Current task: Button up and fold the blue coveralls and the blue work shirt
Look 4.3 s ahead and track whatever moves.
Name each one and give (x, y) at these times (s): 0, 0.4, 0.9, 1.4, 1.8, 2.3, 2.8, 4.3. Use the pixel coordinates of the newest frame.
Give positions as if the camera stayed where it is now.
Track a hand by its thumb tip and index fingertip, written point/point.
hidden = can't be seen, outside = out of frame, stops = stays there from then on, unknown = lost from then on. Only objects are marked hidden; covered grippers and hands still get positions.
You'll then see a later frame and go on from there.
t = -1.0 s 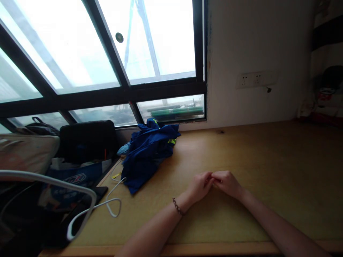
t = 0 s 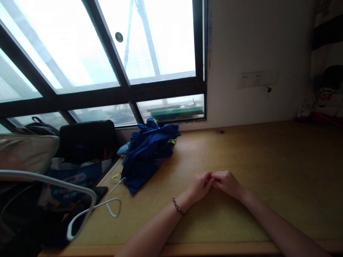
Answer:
left hand: (213, 180)/(215, 178) (212, 180)/(215, 179) (212, 180)/(215, 179) (212, 180)/(215, 179) (212, 180)/(215, 179) (212, 180)/(215, 178) (212, 180)/(215, 178) (166, 154)/(155, 143)

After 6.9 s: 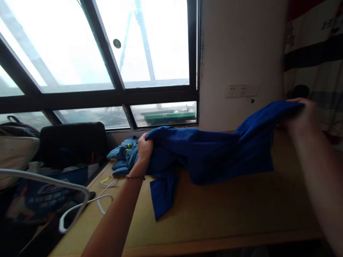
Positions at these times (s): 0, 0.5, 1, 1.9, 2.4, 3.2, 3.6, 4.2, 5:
dark blue coveralls with reflective stripes: (212, 153) (218, 199) (218, 208) (208, 199) (197, 201) (203, 199) (207, 189) stops
left hand: (152, 139)/(154, 134) (183, 200)/(190, 198) (194, 215)/(200, 223) (171, 146)/(168, 144) (159, 141)/(154, 141) (189, 166)/(187, 163) (195, 163)/(196, 157) (195, 160)/(198, 158) (199, 159)/(199, 157)
right hand: (298, 94)/(298, 99) (239, 187)/(234, 174) (238, 233)/(233, 214) (241, 159)/(236, 162) unknown

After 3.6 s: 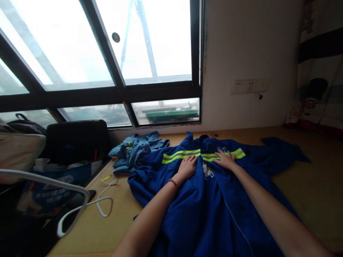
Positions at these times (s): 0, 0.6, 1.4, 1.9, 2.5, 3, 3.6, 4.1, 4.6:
left hand: (196, 163)/(198, 157) (197, 160)/(200, 157) (200, 159)/(201, 157) (200, 159)/(203, 155) (202, 156)/(200, 154) (202, 157)/(199, 156) (200, 156)/(198, 155) (203, 160)/(199, 155) (200, 155)/(198, 152)
right hand: (212, 159)/(215, 153) (204, 163)/(205, 164) (201, 156)/(202, 156) (201, 158)/(201, 159) (208, 154)/(205, 154) (204, 155)/(203, 154) (201, 158)/(203, 157) (203, 154)/(204, 158) (205, 167)/(208, 168)

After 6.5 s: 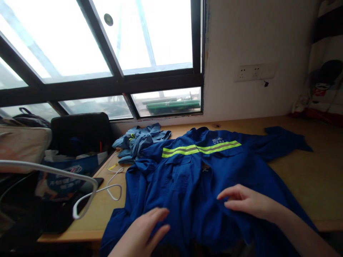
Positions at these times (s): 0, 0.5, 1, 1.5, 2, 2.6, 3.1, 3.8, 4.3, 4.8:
dark blue coveralls with reflective stripes: (204, 186) (205, 180) (200, 173) stops
left hand: (165, 227)/(172, 214) (200, 166)/(198, 156) (193, 152)/(193, 151) (194, 154)/(192, 154) (193, 154)/(191, 153) (192, 148)/(191, 148) (202, 153)/(199, 152) (199, 152)/(199, 151) (201, 153)/(201, 152) (199, 154)/(197, 153)
right hand: (226, 203)/(219, 196) (209, 165)/(209, 156) (201, 160)/(203, 158) (206, 154)/(208, 154) unknown

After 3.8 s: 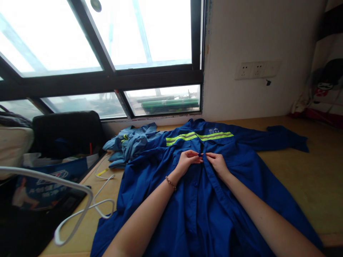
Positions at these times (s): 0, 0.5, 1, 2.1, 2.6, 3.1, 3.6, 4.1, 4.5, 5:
left hand: (200, 157)/(199, 156) (201, 158)/(201, 156) (199, 158)/(197, 157) (200, 148)/(199, 144) (197, 169)/(198, 165) (199, 171)/(196, 172) (198, 169)/(196, 169) (198, 169)/(196, 170) (199, 170)/(196, 171) (198, 172)/(192, 167)
right hand: (205, 156)/(202, 153) (204, 157)/(203, 156) (201, 160)/(202, 160) (201, 170)/(204, 170) (206, 167)/(204, 166) (203, 171)/(199, 170) (205, 168)/(201, 168) (203, 168)/(200, 168) (200, 173)/(201, 173) (198, 172)/(201, 170)

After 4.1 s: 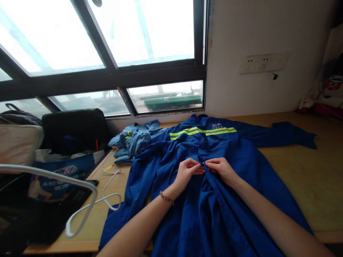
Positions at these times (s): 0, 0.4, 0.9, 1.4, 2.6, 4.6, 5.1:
dark blue coveralls with reflective stripes: (203, 180) (203, 180) (203, 180) (204, 179) (208, 173) (202, 181) (203, 174)
left hand: (201, 165)/(199, 166) (202, 166)/(199, 166) (202, 168)/(195, 163) (203, 168)/(199, 164) (207, 233)/(212, 219) (187, 175)/(185, 162) (188, 155)/(187, 156)
right hand: (206, 164)/(204, 163) (203, 168)/(205, 168) (201, 168)/(204, 165) (207, 159)/(208, 165) (221, 152)/(219, 152) (227, 147)/(226, 146) unknown

